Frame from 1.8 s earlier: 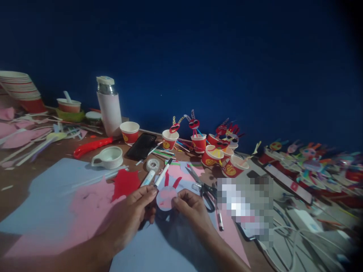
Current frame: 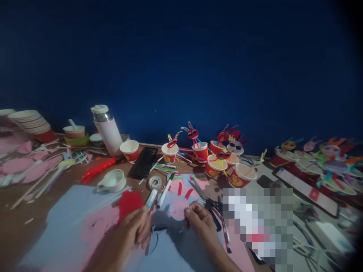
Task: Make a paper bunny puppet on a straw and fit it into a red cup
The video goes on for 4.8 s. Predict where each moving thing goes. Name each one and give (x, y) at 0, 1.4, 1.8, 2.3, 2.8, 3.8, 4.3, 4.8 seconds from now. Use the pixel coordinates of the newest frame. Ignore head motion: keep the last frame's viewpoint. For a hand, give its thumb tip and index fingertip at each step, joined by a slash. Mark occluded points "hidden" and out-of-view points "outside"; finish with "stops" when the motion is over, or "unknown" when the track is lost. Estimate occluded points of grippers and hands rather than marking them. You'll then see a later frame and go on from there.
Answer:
paper bunny head with red ears: (179, 206) (170, 217) (171, 217) (171, 217) (172, 221) (173, 223) stops
left hand: (149, 208)/(142, 237) (162, 216)/(158, 220) (162, 216)/(158, 220) (161, 218)/(159, 221) (164, 224)/(160, 224) (164, 226)/(161, 228) (168, 229)/(162, 234) (169, 232)/(163, 236)
right hand: (186, 208)/(190, 217) (176, 220)/(180, 229) (176, 217)/(181, 229) (178, 221)/(182, 232) (178, 225)/(183, 235) (180, 229)/(185, 237) (179, 227)/(185, 236) (181, 225)/(186, 234)

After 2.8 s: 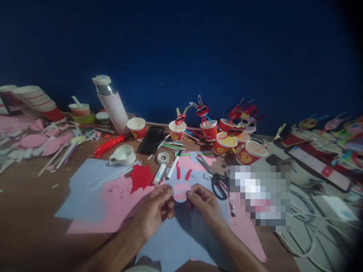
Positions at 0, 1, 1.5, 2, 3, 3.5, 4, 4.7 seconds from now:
left hand: (174, 190)/(170, 191) (174, 191)/(171, 194) (178, 194)/(172, 198) (179, 196)/(173, 200) (176, 193)/(175, 201) (173, 189)/(173, 198) unknown

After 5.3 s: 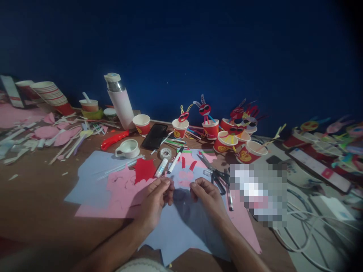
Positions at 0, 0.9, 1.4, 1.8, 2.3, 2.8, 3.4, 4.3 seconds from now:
paper bunny head with red ears: (185, 177) (188, 193) stops
black gel pen: (229, 195) (229, 195) (229, 195) (229, 195) (229, 195) (229, 195) (235, 186) (236, 190)
left hand: (170, 180)/(170, 184) (185, 224)/(185, 225) (186, 225)/(190, 218) (162, 231)/(170, 221) (169, 227)/(176, 217) (189, 231)/(191, 216) (188, 227)/(190, 216) (186, 230)/(189, 217)
right hand: (191, 183)/(195, 192) (196, 198)/(198, 208) (202, 208)/(203, 215) (199, 229)/(191, 223) (194, 226)/(187, 219) (204, 216)/(197, 213) (234, 196)/(237, 202) (246, 201)/(244, 189)

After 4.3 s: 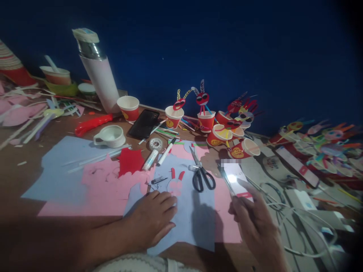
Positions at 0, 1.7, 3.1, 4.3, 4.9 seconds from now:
black gel pen: (229, 187) (204, 173) (181, 170) (174, 177) (191, 169)
pen cap with black clip: (159, 180) (159, 180) (169, 186) (169, 184) (173, 179)
left hand: (174, 226)/(178, 213) (170, 213)/(176, 205) (168, 189)/(168, 200) (169, 187)/(166, 201) (165, 184)/(172, 180)
right hand: (238, 199)/(236, 186) (214, 189)/(204, 180) (190, 164)/(191, 165) (176, 176)/(181, 175) (209, 162)/(212, 159)

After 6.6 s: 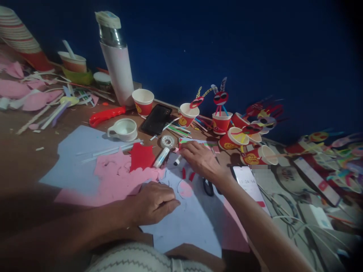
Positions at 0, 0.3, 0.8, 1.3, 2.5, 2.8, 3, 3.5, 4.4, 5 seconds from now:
white marker: (179, 159) (213, 175) (203, 192) (302, 200) (208, 195) (207, 193) (206, 194) (206, 192) (208, 194) (211, 198)
black marker cap: (190, 165) (193, 183) (177, 198) (187, 225) (182, 197) stops
left hand: (177, 201)/(167, 211) (175, 181)/(179, 180) (180, 202)/(179, 207) (187, 229)/(182, 228) (184, 204)/(183, 201) (184, 205)/(182, 203) (185, 204)/(183, 201) (185, 202)/(183, 202) (186, 200)/(182, 201) (183, 202)/(181, 203)
right hand: (186, 156)/(181, 155) (218, 174)/(218, 172) (188, 196)/(183, 194) (250, 187)/(243, 179) (193, 189)/(195, 188) (192, 187)/(193, 186) (191, 188)/(192, 186) (191, 186)/(191, 184) (193, 187)/(195, 187) (195, 190)/(197, 190)

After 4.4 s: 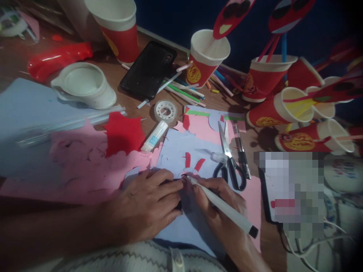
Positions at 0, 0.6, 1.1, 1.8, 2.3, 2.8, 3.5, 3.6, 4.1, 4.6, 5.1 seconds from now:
white marker: (222, 206) (226, 209) (228, 213) (283, 230) (266, 226) (237, 210) (234, 205) (234, 205) (232, 204) (233, 204) (236, 205)
black marker cap: (179, 206) (179, 206) (178, 206) (177, 205) (191, 215) (188, 207) stops
left hand: (184, 207)/(179, 203) (180, 207)/(177, 205) (181, 208)/(179, 204) (177, 209)/(179, 204) (196, 223)/(191, 213) (194, 212)/(190, 205) stops
right hand: (198, 187)/(200, 187) (200, 189)/(203, 189) (201, 190)/(204, 190) (245, 198)/(247, 188) (232, 200)/(239, 198) (212, 192)/(216, 196) (210, 187)/(213, 194) (211, 187)/(214, 193) (208, 188)/(211, 194) (210, 186)/(213, 192) (213, 186)/(217, 192)

